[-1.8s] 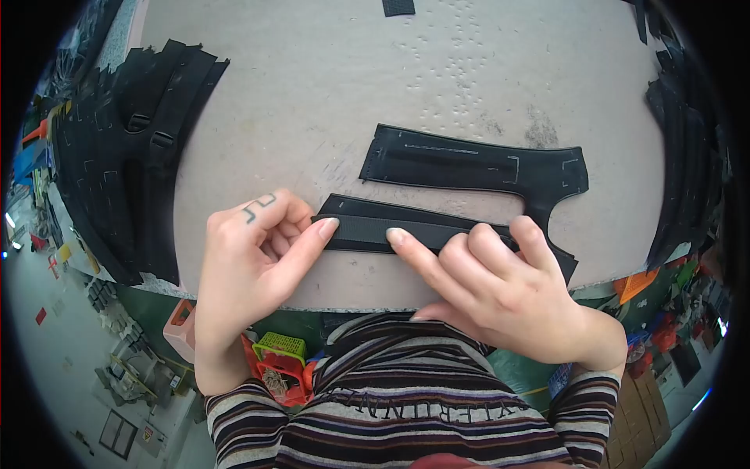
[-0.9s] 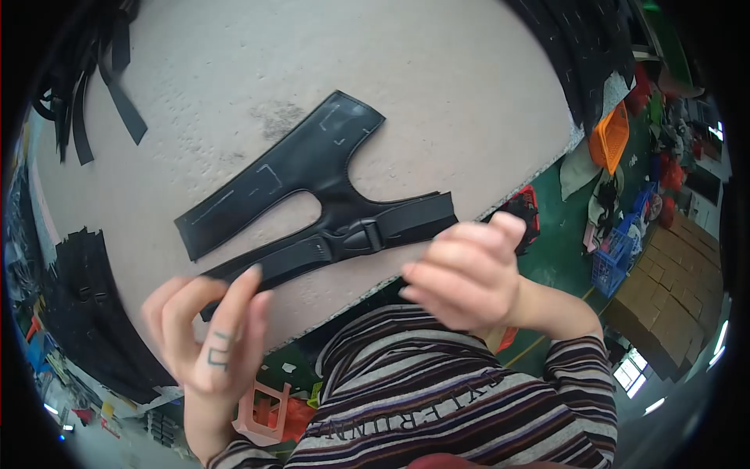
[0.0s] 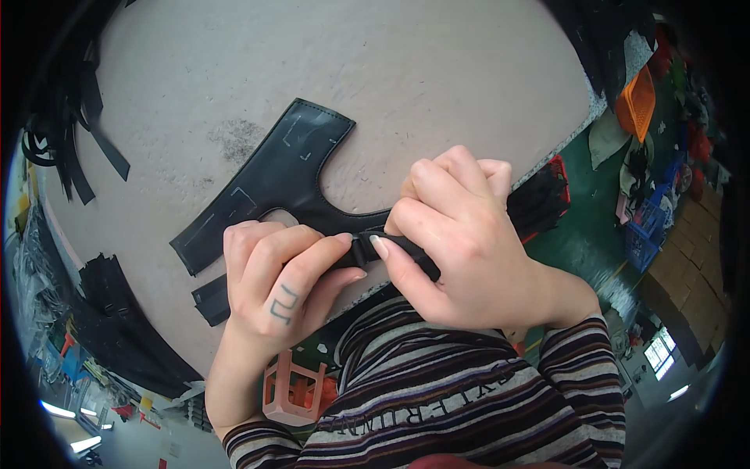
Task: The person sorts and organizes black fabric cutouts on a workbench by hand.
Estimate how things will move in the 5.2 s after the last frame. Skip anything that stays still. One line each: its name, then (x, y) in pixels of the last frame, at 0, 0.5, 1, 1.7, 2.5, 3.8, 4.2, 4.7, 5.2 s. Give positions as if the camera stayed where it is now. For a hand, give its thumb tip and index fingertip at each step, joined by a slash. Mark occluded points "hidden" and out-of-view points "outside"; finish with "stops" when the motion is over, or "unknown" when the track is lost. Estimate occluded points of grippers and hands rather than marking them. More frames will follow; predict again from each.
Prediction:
black H-shaped fabric cutout: (300, 199) (300, 199) (300, 199) (194, 307) hidden hidden hidden hidden hidden
black strap with buckle: (360, 250) (345, 246) (344, 248) (252, 303) hidden hidden hidden hidden hidden
black H-shaped fabric cutout: hidden hidden hidden hidden (346, 216) (339, 172) stops
black strap with buckle: hidden hidden hidden hidden hidden (241, 338) (280, 357) (294, 382) (359, 355)
left hand: (355, 268)/(345, 238) (348, 256)/(380, 246) (385, 278)/(387, 239) (186, 348)/(129, 295) unknown
right hand: (394, 246)/(410, 242) (450, 230)/(468, 228) (446, 274)/(432, 254) outside (280, 254)/(256, 193) (278, 366)/(260, 314) (316, 385)/(270, 344) (331, 399)/(286, 376) (385, 342)/(381, 325)

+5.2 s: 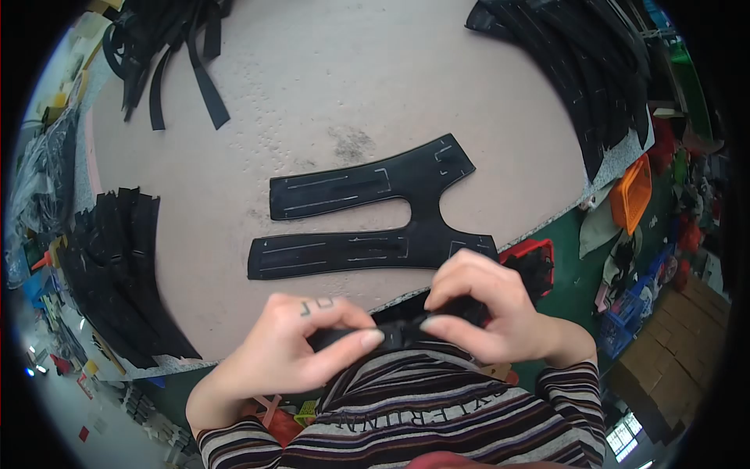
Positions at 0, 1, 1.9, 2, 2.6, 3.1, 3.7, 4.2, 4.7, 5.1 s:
black strap with buckle: (404, 333) (419, 245) (366, 247) (359, 247) (323, 253) (416, 244) (445, 230) (450, 262) (445, 250) (435, 248)
left hand: (375, 338)/(365, 336) (365, 252)/(343, 257) (258, 267)/(247, 277) (257, 263)/(247, 276) (268, 311)/(255, 310) (280, 296)/(282, 260) (415, 258)/(429, 217) (428, 276)/(447, 244) (430, 272)/(456, 249) (434, 262)/(458, 257)
right hand: (427, 325)/(432, 305) (422, 285)/(427, 278) (372, 289)/(340, 248) (369, 302)/(337, 248) (327, 293)/(270, 258) (382, 290)/(377, 244) (484, 253)/(482, 220) (470, 261)/(478, 258) (470, 262)/(484, 261) (495, 267)/(511, 264)

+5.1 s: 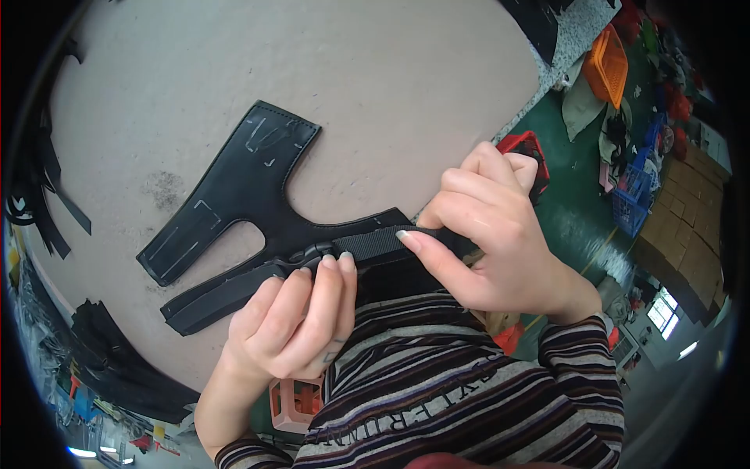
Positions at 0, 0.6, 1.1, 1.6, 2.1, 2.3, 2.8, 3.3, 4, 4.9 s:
black H-shaped fabric cutout: (272, 217) (272, 217) (243, 249) (129, 398) (95, 358) (95, 358) hidden hidden hidden hidden
black strap with buckle: (313, 256) (314, 261) (287, 299) (106, 391) hidden hidden hidden hidden hidden hidden
black strap with buckle: hidden hidden hidden hidden hidden hidden hidden hidden (171, 379) (261, 286)
left hand: (325, 268)/(350, 255) (372, 280)/(362, 237) (236, 254)/(177, 212) (110, 405)/(98, 405) (106, 348)/(84, 372) (107, 353)/(85, 375) (47, 295)/(32, 287) unknown
right hand: (420, 243)/(440, 235) (411, 275)/(400, 256) (376, 246)/(355, 222) (445, 173)/(427, 156) (396, 26)/outside unknown

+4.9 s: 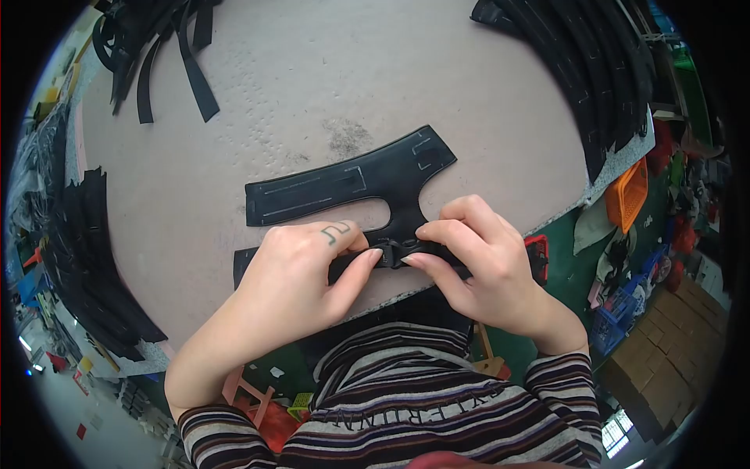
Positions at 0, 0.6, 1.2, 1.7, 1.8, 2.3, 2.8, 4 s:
black strap with buckle: (395, 251) (402, 244) (417, 244) (337, 255) (321, 258) (332, 255) (407, 243) (424, 254)
left hand: (370, 256)/(351, 255) (343, 262)/(316, 264) (280, 262)/(260, 268) (249, 275)/(237, 287) (249, 272)/(231, 287) (254, 316)/(246, 316) (291, 303)/(291, 266) (415, 274)/(418, 246)
right hand: (416, 259)/(430, 237) (404, 282)/(403, 278) (376, 276)/(338, 251) (350, 292)/(308, 257) (334, 291)/(288, 261) (340, 301)/(312, 260) (384, 292)/(385, 256) (456, 254)/(470, 252)

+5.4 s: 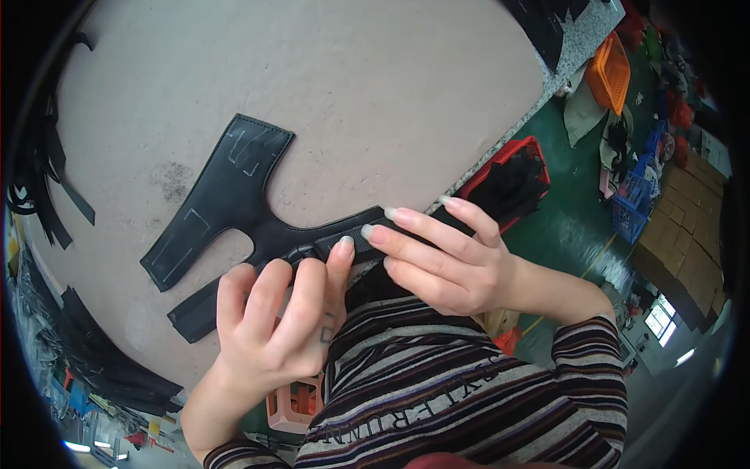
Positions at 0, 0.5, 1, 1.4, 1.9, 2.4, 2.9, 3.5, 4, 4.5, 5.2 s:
black H-shaped fabric cutout: (258, 223) (258, 223) (241, 237) (202, 320) (217, 356) (225, 345) (106, 350) stops
black strap with buckle: (307, 256) (251, 280) (306, 263) (272, 322) (267, 349) (289, 359) (123, 359) (103, 341) stops
black strap with buckle: hidden hidden hidden hidden hidden hidden hidden hidden hidden (140, 369) (296, 398)
left hand: (315, 279)/(343, 243) (369, 285)/(346, 255) (249, 244)/(198, 192) (193, 348)/(147, 327) (204, 385)/(154, 397) (215, 421)/(147, 392) (96, 370)/(71, 374) (134, 333)/(104, 321) unknown
right hand: (396, 275)/(400, 264) (409, 276)/(418, 251) (367, 248)/(366, 184) (379, 285)/(378, 267) (389, 340)/(400, 369) (330, 382)/(289, 344) (347, 302)/(345, 278) unknown

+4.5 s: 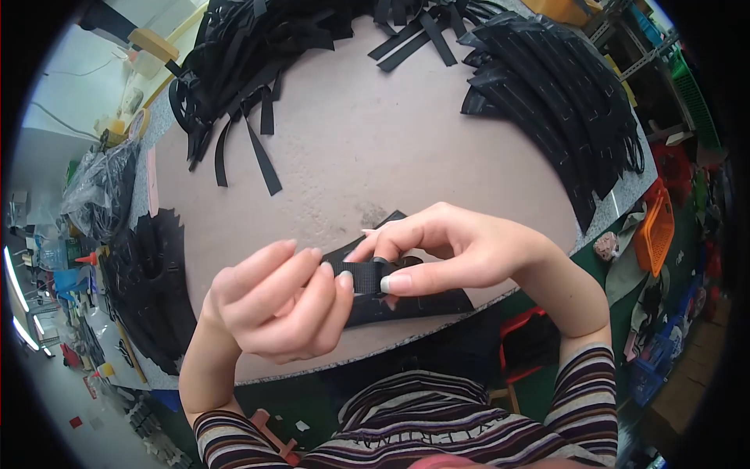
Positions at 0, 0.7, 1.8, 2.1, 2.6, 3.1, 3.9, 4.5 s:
black strap with buckle: (377, 277) (396, 368) (391, 300) (397, 298) (351, 307) (327, 320) (406, 298) (410, 306)
left hand: (340, 276)/(347, 279) (367, 383)/(363, 373) (317, 324)/(305, 325) (316, 318)/(305, 320) (281, 330)/(276, 337) (293, 360)/(273, 350) (397, 323)/(399, 281) (408, 328)/(408, 301)
right hand: (389, 286)/(376, 280) (408, 364)/(408, 347) (391, 331)/(385, 325) (382, 324)/(363, 312) (359, 334)/(336, 310) (344, 346)/(291, 323) (443, 334)/(445, 320) (443, 311)/(452, 303)

